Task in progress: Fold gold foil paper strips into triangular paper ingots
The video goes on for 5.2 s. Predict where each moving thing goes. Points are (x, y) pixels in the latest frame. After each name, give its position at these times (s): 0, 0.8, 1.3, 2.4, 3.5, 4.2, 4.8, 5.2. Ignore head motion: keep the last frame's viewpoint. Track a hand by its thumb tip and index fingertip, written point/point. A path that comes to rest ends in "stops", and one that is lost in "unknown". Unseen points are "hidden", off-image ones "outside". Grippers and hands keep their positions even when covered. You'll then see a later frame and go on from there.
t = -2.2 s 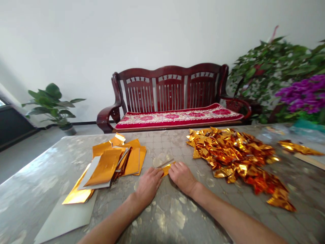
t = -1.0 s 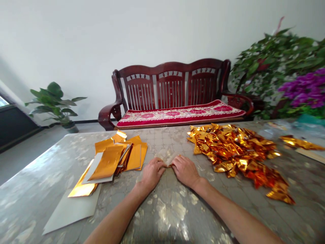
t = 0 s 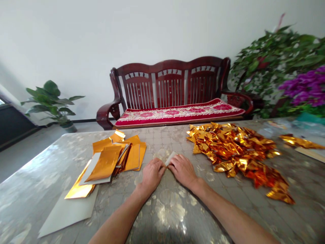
gold foil paper piece: (168, 163) (167, 165) (167, 165) (168, 164) (170, 165) (173, 164) (176, 165) (176, 165)
left hand: (164, 167)/(164, 170) (161, 168)/(164, 169) (164, 166)/(163, 169) (165, 166)/(164, 165) (165, 166)/(167, 164) (167, 173)/(169, 173) (172, 165)/(170, 164) (172, 167)/(172, 159)
right hand: (169, 165)/(171, 166) (170, 164)/(171, 165) (171, 163)/(171, 165) (171, 162)/(172, 167) (174, 161)/(176, 165) (176, 160)/(178, 160) (179, 159)/(181, 157) (181, 158)/(182, 156)

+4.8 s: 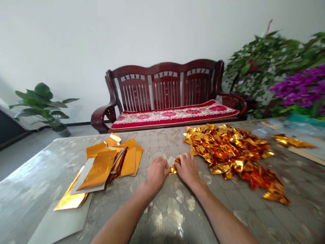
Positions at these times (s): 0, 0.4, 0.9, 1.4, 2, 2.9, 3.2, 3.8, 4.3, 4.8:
gold foil paper piece: (173, 168) (173, 168) (175, 170) (177, 174) (176, 176) (175, 177) (175, 176) (173, 170) (168, 165) (167, 164)
left hand: (169, 169)/(167, 168) (168, 171)/(168, 162) (170, 172)/(173, 169) (171, 178)/(172, 177) (176, 179)/(174, 173) (176, 178)/(173, 169) (176, 179)/(174, 169) (173, 179)/(172, 175) (168, 175)/(169, 174) (169, 172)/(169, 174)
right hand: (176, 162)/(178, 160) (178, 161)/(179, 158) (180, 162)/(181, 162) (181, 164)/(182, 166) (177, 165)/(178, 168) (177, 166)/(175, 169) (179, 167)/(175, 168) (180, 168)/(176, 164) (178, 166)/(176, 167) (178, 171)/(177, 171)

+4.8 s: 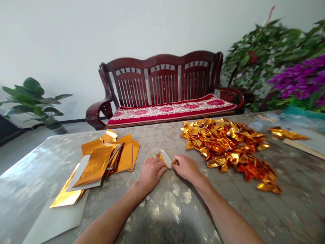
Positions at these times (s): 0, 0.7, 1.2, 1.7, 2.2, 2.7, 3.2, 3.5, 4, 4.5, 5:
gold foil paper piece: (164, 159) (164, 159) (164, 160) (164, 160) (162, 161) (163, 163) (166, 167) (166, 170) (167, 172) stops
left hand: (166, 167)/(166, 169) (164, 165)/(163, 168) (164, 165)/(163, 168) (162, 166)/(162, 168) (166, 170)/(165, 171) (166, 169)/(169, 170) (159, 171)/(166, 173) (162, 172)/(167, 167) (165, 173)/(168, 166) stops
right hand: (175, 165)/(174, 166) (174, 165)/(174, 166) (174, 165)/(174, 165) (174, 165)/(174, 165) (174, 166)/(174, 166) (170, 161)/(174, 166) (172, 164)/(172, 164) (171, 162)/(173, 164) stops

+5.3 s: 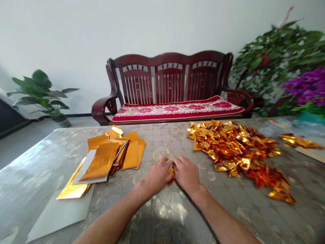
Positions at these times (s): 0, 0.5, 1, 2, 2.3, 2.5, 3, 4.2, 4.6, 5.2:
left hand: (172, 173)/(174, 165) (173, 173)/(175, 163) (172, 173)/(175, 163) (172, 172)/(173, 165) (173, 171)/(173, 165) (173, 171)/(173, 165) (172, 173)/(174, 164) (161, 172)/(170, 166) (166, 177)/(167, 178) (165, 175)/(164, 177)
right hand: (175, 163)/(175, 166) (177, 166)/(175, 167) (179, 167)/(175, 166) (177, 168)/(171, 165) (177, 168)/(169, 164) (176, 168)/(169, 164) (183, 171)/(170, 167) (178, 167)/(171, 169) (177, 167)/(172, 169) (173, 170)/(174, 171)

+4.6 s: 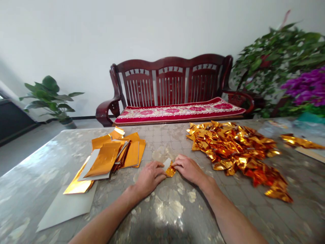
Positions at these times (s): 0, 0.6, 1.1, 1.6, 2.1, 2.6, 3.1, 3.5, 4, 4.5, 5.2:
gold foil paper piece: (169, 169) (167, 169) (167, 168) (167, 168) (167, 167) (167, 167) (166, 171) (167, 174) (167, 177) (167, 174) (168, 174)
left hand: (165, 175)/(166, 176) (164, 173)/(163, 175) (170, 183)/(173, 175) (168, 182)/(172, 176) (170, 186)/(173, 175) (169, 184)/(174, 176) (160, 169)/(163, 165) (161, 173)/(160, 166) (159, 174)/(157, 171) (159, 171)/(156, 172) (161, 169)/(158, 169)
right hand: (176, 166)/(171, 168) (172, 168)/(173, 170) (173, 166)/(172, 167) (172, 163)/(174, 163) (175, 162)/(173, 162) (174, 161)/(170, 157) (173, 166)/(172, 164) (174, 168)/(172, 166) (174, 171)/(173, 171) stops

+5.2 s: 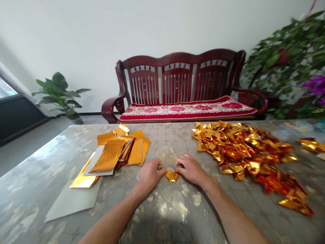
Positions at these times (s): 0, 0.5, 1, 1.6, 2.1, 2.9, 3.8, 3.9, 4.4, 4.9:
gold foil paper piece: (172, 174) (170, 168) (172, 163) (174, 164) (175, 166) (171, 161) (170, 163) (171, 160) (168, 164) (176, 158)
left hand: (164, 169)/(161, 168) (169, 168)/(166, 159) (175, 170)/(171, 154) (175, 156)/(170, 158) (174, 154)/(170, 160) (174, 156)/(167, 155) (171, 161)/(168, 166) (170, 162)/(168, 166) (168, 161)/(165, 166) (167, 162)/(163, 168)
right hand: (177, 168)/(178, 169) (177, 162)/(178, 164) (169, 164)/(172, 165) (175, 158)/(176, 160) (175, 159)/(176, 159) (173, 161)/(171, 161) (173, 162)/(168, 163) (172, 162)/(167, 164) (171, 164)/(165, 165) (168, 169)/(164, 169)

